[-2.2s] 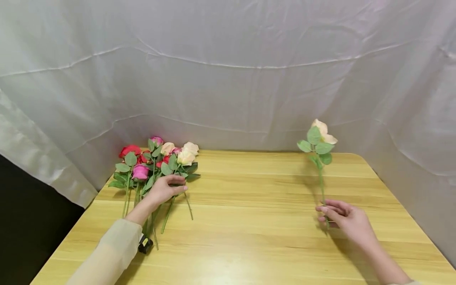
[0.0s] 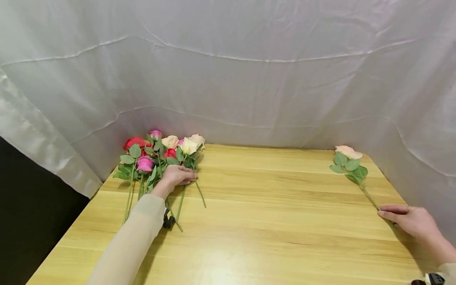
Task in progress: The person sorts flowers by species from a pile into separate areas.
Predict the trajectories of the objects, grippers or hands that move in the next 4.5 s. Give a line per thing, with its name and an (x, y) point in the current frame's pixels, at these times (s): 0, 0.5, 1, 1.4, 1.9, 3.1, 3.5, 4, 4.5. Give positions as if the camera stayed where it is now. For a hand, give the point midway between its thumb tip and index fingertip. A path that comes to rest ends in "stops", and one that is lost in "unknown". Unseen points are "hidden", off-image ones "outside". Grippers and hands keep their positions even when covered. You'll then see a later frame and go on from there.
small pink rose with dark leaves: (190, 165) (190, 165) (189, 165) (192, 165) (207, 163) (241, 160) (243, 161) (242, 161) (246, 164)
peach rose with long stem: (182, 158) (182, 158) (182, 157) (183, 157) (197, 156) (228, 155) (231, 156) (230, 155) (214, 153)
left hand: (197, 173) (196, 174) (193, 173) (195, 173) (212, 172) (246, 172) (247, 174) (241, 168) (226, 159)
right hand: (382, 209) (380, 209) (380, 193) (357, 181) (319, 174) (247, 198) (248, 200) (248, 200) (254, 201)

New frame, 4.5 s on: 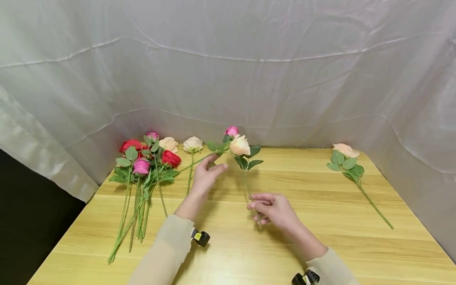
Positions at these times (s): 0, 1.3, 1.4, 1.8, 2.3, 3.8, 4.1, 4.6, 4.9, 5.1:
small pink rose with dark leaves: (243, 164) (317, 173) (318, 174) (310, 176) (302, 175) stops
peach rose with long stem: (211, 154) (215, 167) (215, 167) (215, 167) (215, 167) (215, 167) (216, 166) (217, 154) (227, 146) (236, 143)
left hand: (223, 160) (209, 159) (207, 159) (196, 158) (189, 162) (189, 173) (189, 173) (193, 164) (204, 160) (212, 158)
right hand: (252, 201) (320, 201) (322, 203) (319, 205) (317, 207) (317, 206) (318, 203) (320, 184) (306, 174) (296, 171)

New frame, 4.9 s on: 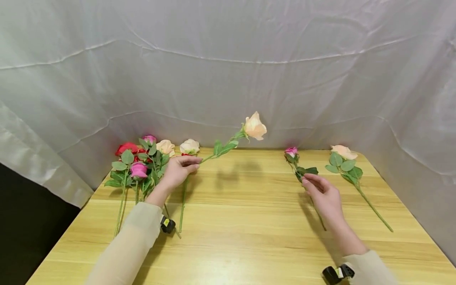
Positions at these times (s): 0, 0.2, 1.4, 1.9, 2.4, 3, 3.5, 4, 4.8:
peach rose with long stem: (224, 149) (233, 146) (275, 166) (278, 164) (296, 158) (333, 167) (351, 179) (352, 186) (353, 188)
left hand: (201, 162) (209, 161) (252, 186) (255, 189) (240, 178) (189, 170) (164, 184) (164, 190) (162, 187)
right hand: (305, 177) (294, 174) (262, 177) (267, 174) (291, 170) (333, 177) (354, 189) (363, 195) (360, 199)

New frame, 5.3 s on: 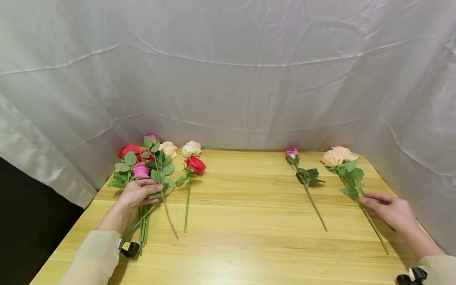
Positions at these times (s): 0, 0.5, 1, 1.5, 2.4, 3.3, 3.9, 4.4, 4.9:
pink rosebud with long stem: (157, 166) (160, 164) (167, 160) (166, 161) (210, 159) (240, 160) (249, 160) (275, 163) (303, 171)
red rose with leafy stem: (177, 184) (183, 182) (192, 183) stops
left hand: (162, 186) (165, 181) (175, 181) (176, 185) (215, 180) (242, 181) (245, 179) (220, 174) (184, 174)
right hand: (363, 197) (363, 180) (338, 172) (296, 170) (255, 184) (244, 205) (254, 204) (283, 208) (313, 216)

